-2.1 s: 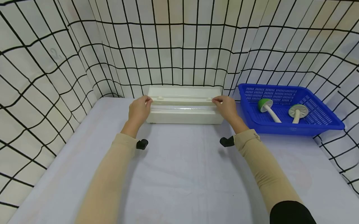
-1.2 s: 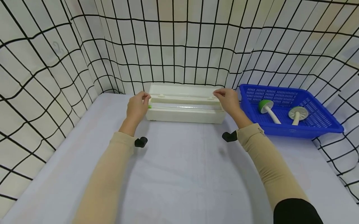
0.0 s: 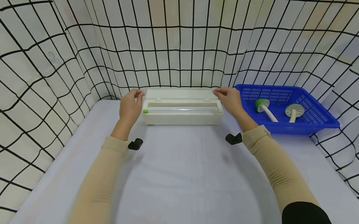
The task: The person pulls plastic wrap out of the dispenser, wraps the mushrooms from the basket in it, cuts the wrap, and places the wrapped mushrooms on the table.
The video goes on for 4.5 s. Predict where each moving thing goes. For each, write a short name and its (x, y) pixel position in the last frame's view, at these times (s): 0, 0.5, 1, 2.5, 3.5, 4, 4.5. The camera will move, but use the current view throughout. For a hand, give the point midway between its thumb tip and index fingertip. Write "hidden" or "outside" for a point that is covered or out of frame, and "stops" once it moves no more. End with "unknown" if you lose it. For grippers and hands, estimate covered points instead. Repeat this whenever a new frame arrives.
left hand: (137, 94) (136, 90) (134, 87) (129, 82) (125, 81) (124, 85) (123, 93)
right hand: (208, 92) (209, 89) (209, 86) (214, 83) (216, 83) (219, 88) (221, 97)

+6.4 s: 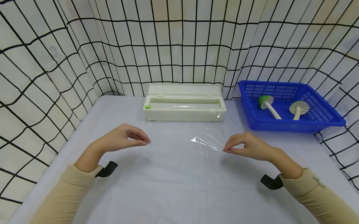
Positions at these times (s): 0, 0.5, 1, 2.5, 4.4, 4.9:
right hand: (218, 152) (213, 157) (210, 159) (245, 103) (267, 109) (265, 110)

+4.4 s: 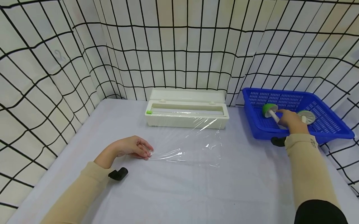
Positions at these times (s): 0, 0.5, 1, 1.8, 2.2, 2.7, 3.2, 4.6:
green-capped mushroom with white stem: (273, 114) (271, 115) (273, 109) (275, 97) (261, 98) (233, 106) (211, 117) (178, 142)

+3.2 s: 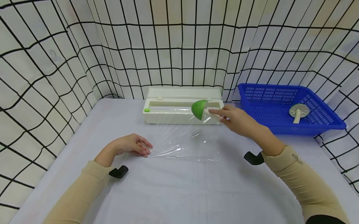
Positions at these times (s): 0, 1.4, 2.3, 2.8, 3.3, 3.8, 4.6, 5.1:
green-capped mushroom with white stem: (208, 113) (176, 139) (174, 143) (175, 146) stops
right hand: (208, 117) (178, 140) (176, 144) (180, 145) (194, 154) (207, 162) (210, 160) (210, 160)

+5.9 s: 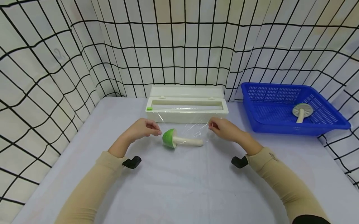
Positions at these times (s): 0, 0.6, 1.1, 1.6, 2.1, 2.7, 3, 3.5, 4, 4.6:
clear plastic wrap sheet: (185, 129) (185, 126) (185, 126) (185, 126) (185, 126) (185, 125) (185, 124) (186, 122) (186, 119) (187, 117)
green-capped mushroom with white stem: (179, 141) (180, 133) (179, 134) (179, 134) (180, 133) (181, 130) (181, 130) (182, 125) (183, 121) (183, 120)
left hand: (154, 132) (153, 128) (155, 127) (154, 126) (156, 127) (159, 126) (163, 129) (166, 124) (165, 122) (165, 121)
right hand: (203, 129) (207, 133) (199, 133) (187, 140) (188, 137) (188, 136) (189, 133) (193, 129) (192, 127) (195, 121)

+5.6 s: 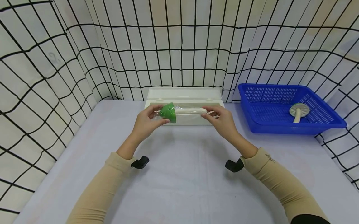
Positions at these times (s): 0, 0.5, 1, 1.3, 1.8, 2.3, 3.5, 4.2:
clear plastic wrap sheet: (183, 111) (183, 109) (183, 105) (184, 102) (183, 98) (184, 95) (184, 89) (184, 87)
green-capped mushroom with white stem: (180, 111) (180, 109) (180, 103) (180, 98) (181, 93) (180, 88) (180, 78) (178, 74)
left hand: (160, 113) (160, 112) (160, 107) (160, 103) (160, 97) (158, 92) (157, 84) (153, 82)
right hand: (196, 111) (197, 107) (198, 100) (199, 96) (200, 89) (201, 86) (203, 77) (203, 73)

